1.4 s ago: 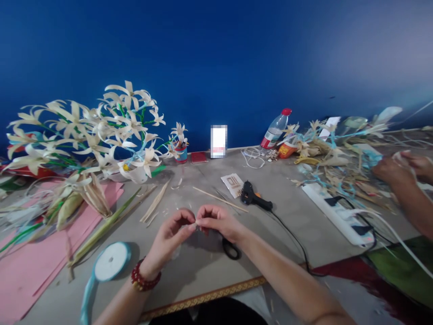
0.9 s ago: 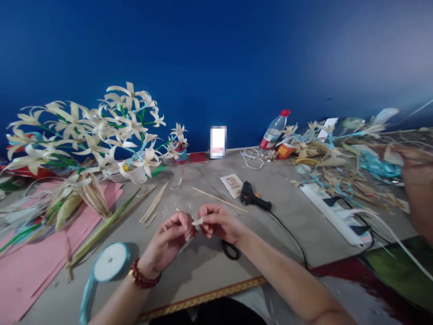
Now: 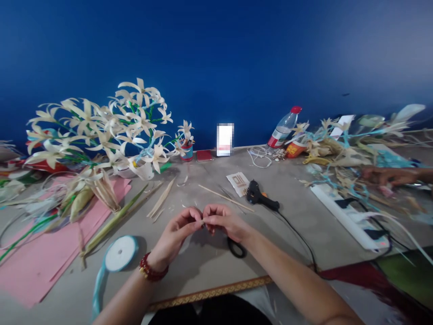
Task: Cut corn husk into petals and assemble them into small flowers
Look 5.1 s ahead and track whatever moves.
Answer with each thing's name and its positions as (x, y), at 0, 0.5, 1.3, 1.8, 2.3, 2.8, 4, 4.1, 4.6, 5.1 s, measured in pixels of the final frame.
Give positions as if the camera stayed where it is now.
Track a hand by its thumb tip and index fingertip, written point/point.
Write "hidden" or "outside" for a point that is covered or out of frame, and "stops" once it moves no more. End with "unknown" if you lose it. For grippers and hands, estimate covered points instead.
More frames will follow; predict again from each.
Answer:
left hand: (200, 222)/(199, 223) (200, 223)/(197, 224) (201, 224)/(197, 225) (199, 223)/(195, 224) (198, 223)/(195, 224) (191, 214)/(193, 217) (196, 219)/(196, 220) (196, 217)/(198, 219) (193, 221)/(198, 221) (195, 220)/(199, 223)
right hand: (204, 220)/(206, 222) (203, 221)/(206, 223) (204, 221)/(208, 222) (207, 218)/(207, 218) (210, 214)/(212, 218) (208, 214)/(213, 216) (205, 222)/(200, 222) (206, 220)/(201, 221) (205, 217)/(204, 220) (211, 210)/(209, 213)

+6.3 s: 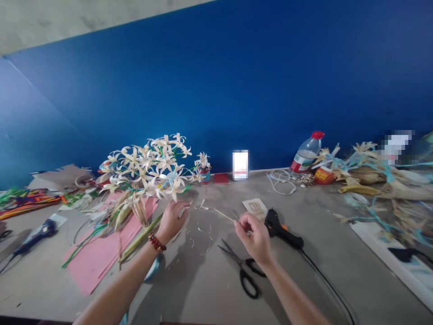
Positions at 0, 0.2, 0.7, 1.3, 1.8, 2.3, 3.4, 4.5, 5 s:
wide pale corn husk piece: (180, 219) (180, 219) (184, 214) (211, 220) (222, 216) (221, 219) (226, 222) (216, 226) (211, 217)
narrow corn husk strip: hidden hidden hidden hidden hidden hidden hidden (221, 219) (323, 212)
left hand: (187, 209)/(191, 207) (174, 219)/(177, 218) (173, 227)/(173, 226) (197, 240)/(198, 244) (218, 235)/(215, 239) (215, 236)/(214, 242) (216, 237)/(214, 245) (211, 232)/(210, 238) (205, 228)/(202, 236)
right hand: (236, 222)/(243, 231) (235, 222)/(240, 227) (226, 229)/(229, 232) (216, 241)/(217, 238) (221, 236)/(224, 241) (219, 234)/(221, 239) (217, 241)/(223, 242) (225, 238)/(230, 239) (316, 220)/(318, 222)

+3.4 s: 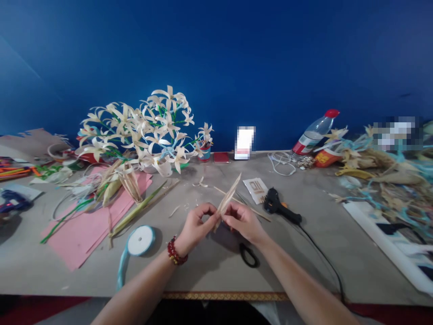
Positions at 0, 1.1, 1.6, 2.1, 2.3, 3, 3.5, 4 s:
wide pale corn husk piece: (227, 200) (217, 203) (212, 194) (164, 190) stops
narrow corn husk strip: hidden (227, 194) (350, 187) (238, 196) (228, 201) (236, 203) (223, 190) (227, 201)
thin wooden stick: (242, 204) (242, 204) (242, 204) (242, 204) (242, 204) (240, 205) (228, 201) (210, 216)
left hand: (219, 213)/(216, 221) (213, 209)/(212, 214) (208, 204)/(204, 212) (183, 209)/(181, 201) (216, 229)/(214, 227) (213, 219)/(212, 221) (208, 214)/(207, 216) (211, 218)/(211, 220)
right hand: (220, 217)/(226, 218) (233, 213)/(237, 215) (342, 194)/(340, 197) (235, 208)/(237, 212) (222, 218)/(224, 219) (247, 208)/(247, 206) (236, 209)/(234, 206) (209, 218)/(212, 229)

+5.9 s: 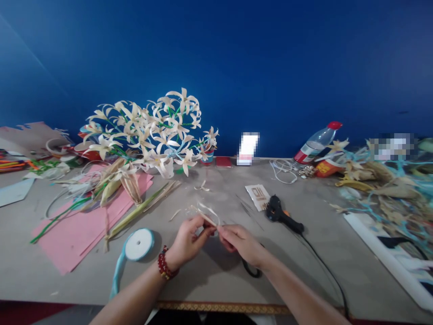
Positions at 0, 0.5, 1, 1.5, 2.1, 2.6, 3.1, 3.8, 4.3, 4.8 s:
narrow corn husk strip: (214, 214) (234, 230) (208, 202) (214, 196) (213, 211) (221, 224) (219, 192) (218, 210) (219, 224) (215, 207)
thin wooden stick: (216, 227) (253, 232) (234, 210) (220, 217) (217, 228) (233, 236) (227, 229) (220, 222) (227, 232) (254, 206)
left hand: (213, 227)/(214, 232) (209, 221)/(210, 225) (208, 221)/(208, 225) (212, 225)/(212, 228) (214, 228)/(214, 231) (209, 222)/(210, 225) (205, 214)/(204, 218) (211, 222)/(210, 225) (213, 226)/(214, 229) (210, 219)/(207, 223)
right hand: (219, 226)/(229, 247) (259, 231)/(269, 255) (234, 211)/(233, 222) (222, 220)/(221, 230) (215, 228)/(220, 244) (232, 232)/(244, 255) unknown

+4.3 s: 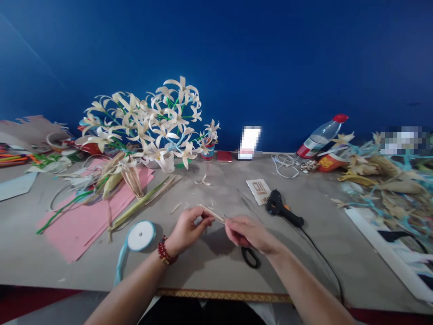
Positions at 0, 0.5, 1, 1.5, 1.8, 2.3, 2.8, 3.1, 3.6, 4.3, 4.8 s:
narrow corn husk strip: (219, 217) (215, 201) (211, 202) (213, 214) (210, 212) (203, 209) (195, 203) (193, 202) (194, 201) (188, 201) (196, 206)
thin wooden stick: (226, 224) (253, 199) (244, 213) stops
black-handled scissors: (247, 253) (247, 253) (247, 253) (247, 253) (247, 253) (243, 243) (219, 248) (207, 250) (210, 247) (203, 239) (228, 223)
left hand: (212, 219)/(214, 222) (210, 212)/(207, 215) (213, 222)/(210, 224) (215, 227)/(213, 227) (211, 223)/(208, 224) (204, 212)/(202, 214) (195, 206)/(193, 207) (196, 206)/(194, 208) (197, 206)/(195, 208) (195, 208)/(193, 212) (201, 215)/(199, 218)
right hand: (224, 219)/(235, 242) (267, 198)/(257, 217) (225, 218)/(222, 214) (217, 235)/(221, 240) (228, 231)/(230, 235) (256, 249)/(257, 246) (225, 248)/(223, 247) (217, 254)/(219, 251) (215, 249)/(224, 251) (211, 244)/(207, 247) (211, 229)/(220, 222)

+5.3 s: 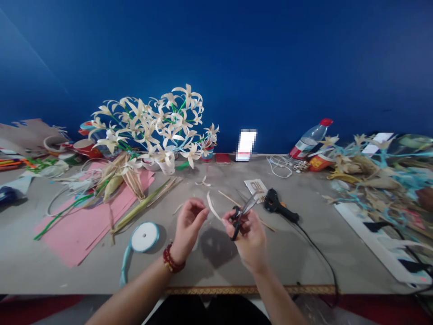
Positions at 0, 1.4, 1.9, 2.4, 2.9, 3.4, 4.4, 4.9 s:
narrow corn husk strip: (212, 208) (209, 212) (211, 212) (210, 212) (209, 211) (214, 217) (216, 225) (224, 206)
black-handled scissors: (242, 213) (213, 224) (215, 224) (213, 224) (213, 224) (223, 233) (231, 209) (264, 205)
left hand: (208, 211)/(205, 209) (205, 212)/(205, 218) (206, 211)/(205, 219) (206, 211)/(207, 218) (206, 211)/(205, 218) (210, 215)/(208, 219) (217, 223)/(216, 229) (201, 216)/(203, 219)
right hand: (224, 220)/(230, 216) (207, 232)/(208, 235) (211, 233)/(212, 238) (209, 232)/(210, 238) (209, 232)/(211, 239) (220, 243)/(225, 247) (216, 227)/(224, 217) (234, 212)/(244, 208)

